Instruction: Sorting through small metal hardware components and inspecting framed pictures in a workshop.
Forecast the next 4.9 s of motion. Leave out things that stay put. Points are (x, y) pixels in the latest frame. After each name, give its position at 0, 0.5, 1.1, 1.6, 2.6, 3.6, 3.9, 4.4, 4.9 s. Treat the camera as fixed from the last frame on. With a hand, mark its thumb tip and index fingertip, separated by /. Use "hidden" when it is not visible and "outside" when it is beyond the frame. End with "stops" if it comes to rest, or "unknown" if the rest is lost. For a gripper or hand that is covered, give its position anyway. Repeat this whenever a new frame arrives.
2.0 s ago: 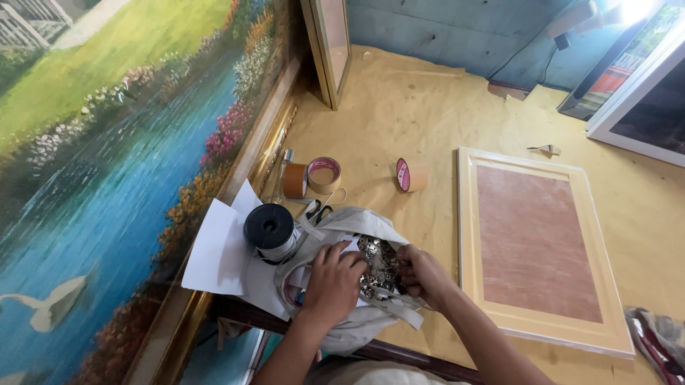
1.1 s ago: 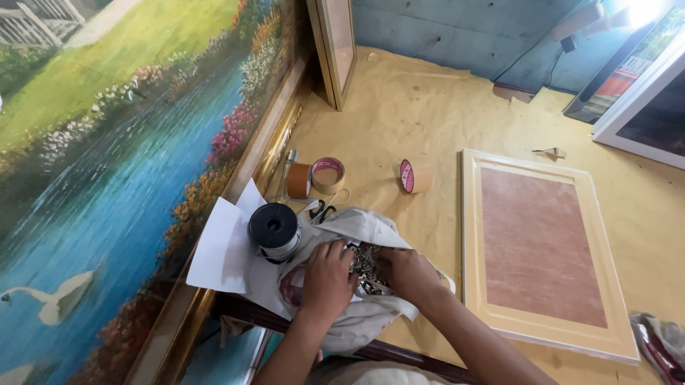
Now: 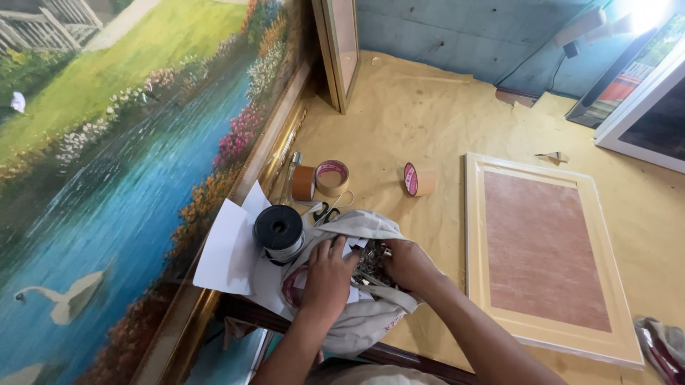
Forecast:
pile of small metal hardware: (372, 264) (369, 269) (370, 270) (370, 263) (369, 267) (366, 251) (357, 268) (363, 256) (362, 259)
left hand: (348, 265)/(356, 254) (345, 267)/(357, 260) (342, 269)/(355, 258) (343, 267)/(360, 234) (344, 264)/(351, 247) (337, 258)/(349, 236) (341, 257)/(341, 254) (338, 261)/(346, 239) (339, 265)/(347, 243)
right hand: (383, 256)/(381, 246) (380, 261)/(369, 251) (386, 266)/(369, 262) (384, 271)/(365, 247) (376, 265)/(362, 238) (352, 276)/(334, 262) (369, 263)/(351, 250) (374, 274)/(359, 264) (377, 264)/(374, 255)

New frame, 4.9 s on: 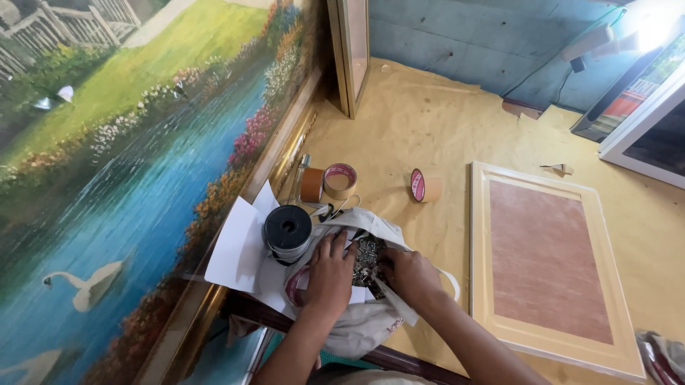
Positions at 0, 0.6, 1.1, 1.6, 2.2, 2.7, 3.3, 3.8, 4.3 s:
pile of small metal hardware: (368, 262) (372, 266) (369, 267) (357, 260) (358, 263) (359, 261) (356, 253) (364, 263) (356, 261)
left hand: (345, 267)/(354, 245) (344, 271)/(354, 244) (342, 270)/(352, 240) (332, 264)/(345, 228) (333, 260)/(350, 230) (333, 259)/(351, 231) (333, 258)/(349, 228) stops
right hand: (382, 268)/(380, 259) (401, 288)/(380, 273) (393, 271)/(378, 259) (371, 272)/(359, 270) (377, 261)/(361, 249) (382, 273)/(369, 271) (360, 279)/(346, 263) (376, 247)/(376, 236) (369, 275)/(360, 271)

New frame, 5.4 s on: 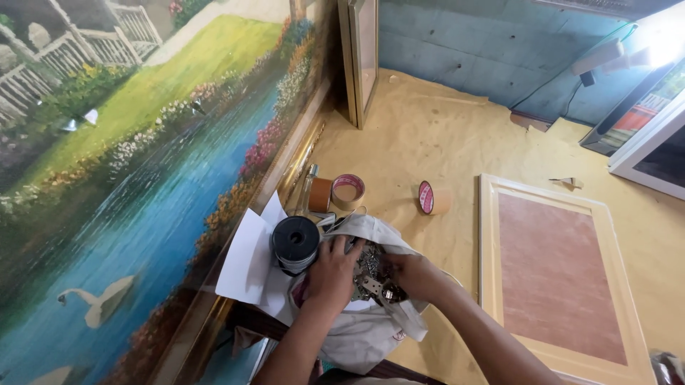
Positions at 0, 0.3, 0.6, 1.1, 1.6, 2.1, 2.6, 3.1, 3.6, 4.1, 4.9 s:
pile of small metal hardware: (377, 275) (385, 270) (386, 273) (387, 272) (387, 272) (390, 268) (388, 275) (391, 273) stops
left hand: (344, 270)/(362, 241) (356, 269)/(374, 245) (359, 275)/(374, 249) (364, 271)/(374, 247) (370, 273)/(375, 248) (379, 275)/(379, 246) (380, 272)/(376, 251) (370, 275)/(376, 251) (367, 275)/(376, 253) (371, 276)/(380, 248) (394, 280)/(379, 249)
right hand: (388, 269)/(382, 256) (400, 260)/(403, 242) (408, 277)/(398, 257) (406, 271)/(394, 253) (392, 269)/(388, 264) (396, 293)/(382, 283) (394, 255)/(394, 255) (397, 262)/(396, 254) (401, 261)/(399, 253) (416, 248)/(409, 245) (418, 269)/(414, 265)

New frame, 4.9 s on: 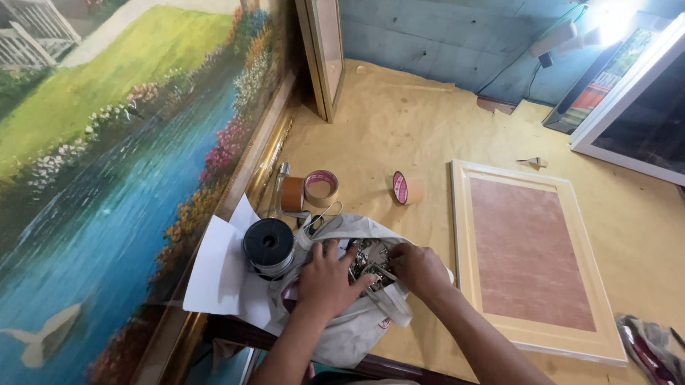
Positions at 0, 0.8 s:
left hand: (372, 277)/(356, 246) (372, 298)/(360, 249)
right hand: (396, 263)/(392, 259) (380, 247)/(388, 259)

